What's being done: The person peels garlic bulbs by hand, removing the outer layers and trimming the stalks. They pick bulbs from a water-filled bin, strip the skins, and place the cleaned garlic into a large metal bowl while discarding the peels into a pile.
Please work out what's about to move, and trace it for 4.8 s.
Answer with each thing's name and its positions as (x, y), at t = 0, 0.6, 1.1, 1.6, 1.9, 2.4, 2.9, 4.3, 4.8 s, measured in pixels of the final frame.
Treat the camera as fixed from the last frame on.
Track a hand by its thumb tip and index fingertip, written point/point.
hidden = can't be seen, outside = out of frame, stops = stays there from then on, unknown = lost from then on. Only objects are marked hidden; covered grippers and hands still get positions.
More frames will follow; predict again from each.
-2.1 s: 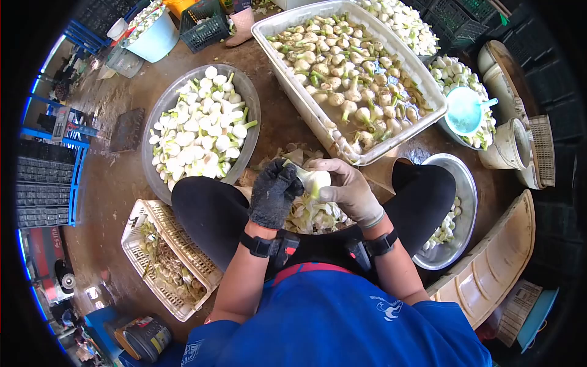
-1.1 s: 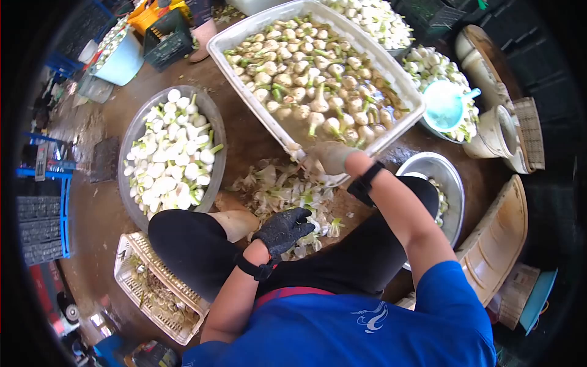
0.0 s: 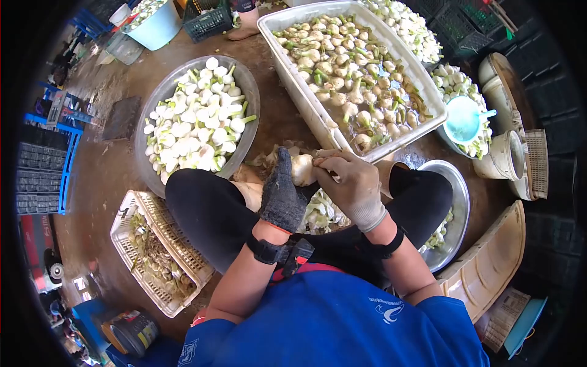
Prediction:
garlic bulb: (303, 170) (299, 181) (293, 196) (300, 194) (295, 189) (327, 171) (358, 170) (473, 207) hidden
garlic bulb: hidden hidden hidden hidden (365, 143) (365, 143) (365, 143) (386, 147) (321, 173)
left hand: (315, 176)/(294, 149) (309, 195)/(297, 165) (306, 211)/(308, 182) (297, 187)/(298, 174) (286, 168)/(302, 168) (307, 155)/(312, 148) (302, 180)/(306, 159) (355, 141)/(362, 141) (326, 166)/(329, 157)
right hand: (321, 171)/(321, 165) (315, 181)/(320, 173) (338, 134)/(341, 131) (329, 159)/(331, 143) (321, 157)/(328, 150) (317, 190)/(315, 161) (375, 150)/(341, 154) (370, 162)/(384, 129) (342, 170)/(341, 162)

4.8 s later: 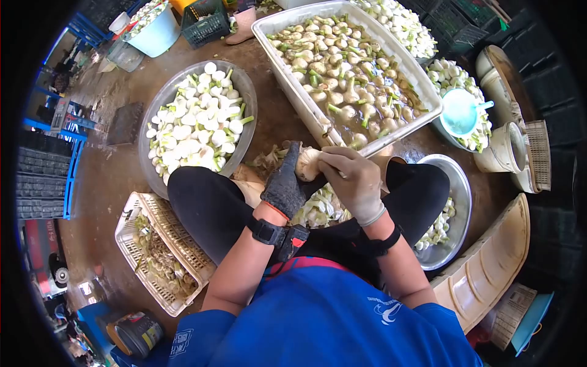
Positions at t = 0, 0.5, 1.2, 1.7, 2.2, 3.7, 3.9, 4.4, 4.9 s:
garlic bulb: (308, 164) (290, 192) (294, 193) (299, 186) (310, 166) (404, 121) hidden hidden hidden
left hand: (316, 159)/(319, 150) (275, 174)/(296, 171) (288, 182)/(292, 177) (300, 182)/(295, 170) (275, 175)/(264, 157) (291, 156)/(299, 154) (314, 182)/(317, 176) (294, 163)/(296, 156) (294, 161)/(293, 155)
right hand: (330, 161)/(329, 154) (323, 139)/(324, 143) (301, 166)/(299, 169) (286, 165)/(301, 163) (333, 162)/(330, 149) (400, 124)/(403, 123) (402, 139)/(401, 128) (348, 129)/(350, 121) (301, 164)/(300, 153)

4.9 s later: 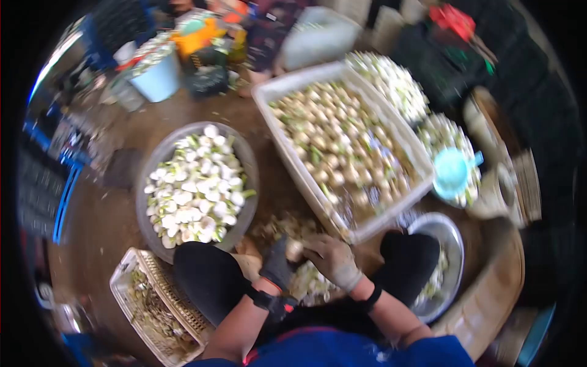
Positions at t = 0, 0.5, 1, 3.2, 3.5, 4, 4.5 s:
small steel bowl: (437, 268) (437, 268) (437, 268) (437, 268) (427, 260) (429, 257) (430, 254)
garlic bulb: (293, 250) (297, 185) (295, 174) (405, 132) hidden hidden hidden
left hand: (300, 246)/(299, 239) (295, 172)/(308, 177) (284, 157)/(300, 159) (297, 196)/(296, 188) (311, 188)/(304, 179) (316, 192)/(287, 183) (321, 189)/(292, 176)
right hand: (309, 253)/(308, 243) (307, 176)/(306, 170) (313, 167)/(311, 157) (413, 139)/(414, 127) (442, 217)/(444, 214) (350, 177)/(350, 173) (440, 203)/(442, 202)

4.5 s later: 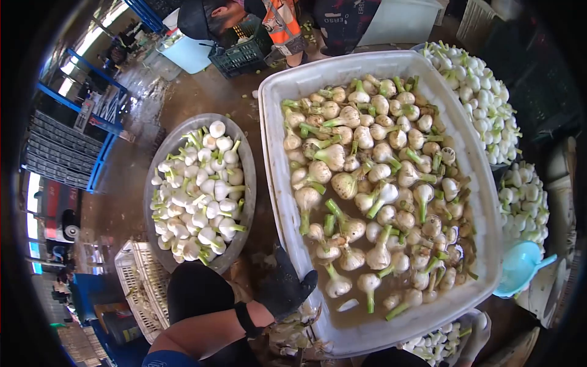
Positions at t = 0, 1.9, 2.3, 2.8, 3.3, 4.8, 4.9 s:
white plastic tub: (378, 197) (373, 204) (356, 225) (363, 219) stops
garlic bulb: hidden hidden hidden hidden (238, 313) (217, 319) (221, 314)
left hand: (313, 276)/(278, 242) (318, 274)/(308, 251) (286, 299)/(284, 270) (285, 312)/(288, 290) (253, 325)/(258, 300) (208, 307)/(231, 316) (209, 303)/(232, 303)
right hand: (479, 314)/(484, 307) (468, 281)/(477, 253) (463, 348)/(473, 336) (335, 257)/(344, 245) (252, 338)/(250, 329) (226, 348)/(235, 339) (209, 354)/(218, 340)

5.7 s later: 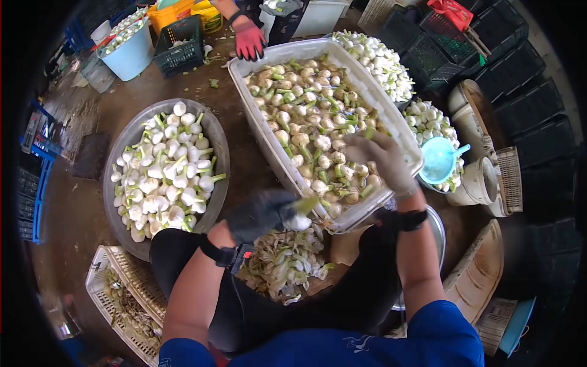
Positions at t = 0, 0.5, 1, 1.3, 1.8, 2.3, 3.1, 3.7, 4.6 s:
garlic bulb: hidden hidden (298, 133) (281, 168) (274, 175) (270, 190) (289, 196) (287, 193) (310, 160)
left hand: (291, 218)/(293, 203) (312, 214)/(310, 199) (294, 176)/(296, 172) (296, 172)/(293, 155) (263, 157)/(276, 165) (263, 170)/(281, 169) (289, 184)/(283, 173) (267, 173)/(269, 167) (252, 168)/(253, 166)
right hand: (363, 143)/(357, 147) (326, 156)/(327, 150) (296, 141)/(301, 126) (290, 182)/(290, 150) (288, 168)/(289, 165) (315, 189)/(314, 181) (299, 182)/(296, 180) (287, 197)/(280, 190) (332, 149)/(314, 145)

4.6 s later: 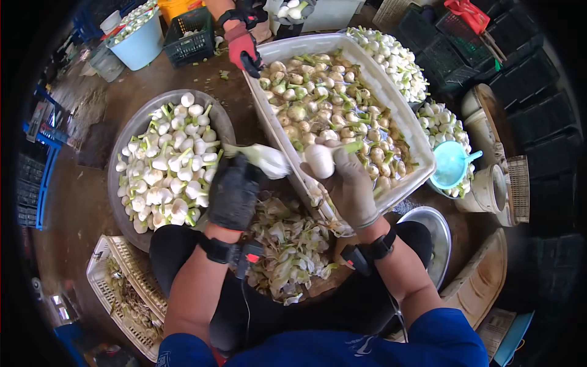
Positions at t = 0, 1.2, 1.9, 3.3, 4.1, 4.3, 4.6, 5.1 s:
garlic bulb: hidden (299, 113) (294, 184) (280, 191) (246, 163) (270, 179) (287, 191) (299, 174)
left hand: (258, 166)/(259, 164) (222, 148)/(232, 147) (301, 190)/(299, 175) (272, 167)/(282, 159) (228, 148)/(251, 150) (261, 165)/(269, 160) (277, 171)/(278, 172) (293, 217)/(287, 178)
right hand: (343, 150)/(325, 144) (297, 100)/(304, 104) (311, 167)/(315, 147) (300, 170)/(299, 165) (317, 193)/(305, 190) (304, 196)/(302, 181) (292, 187)/(298, 169) (328, 173)/(326, 162)

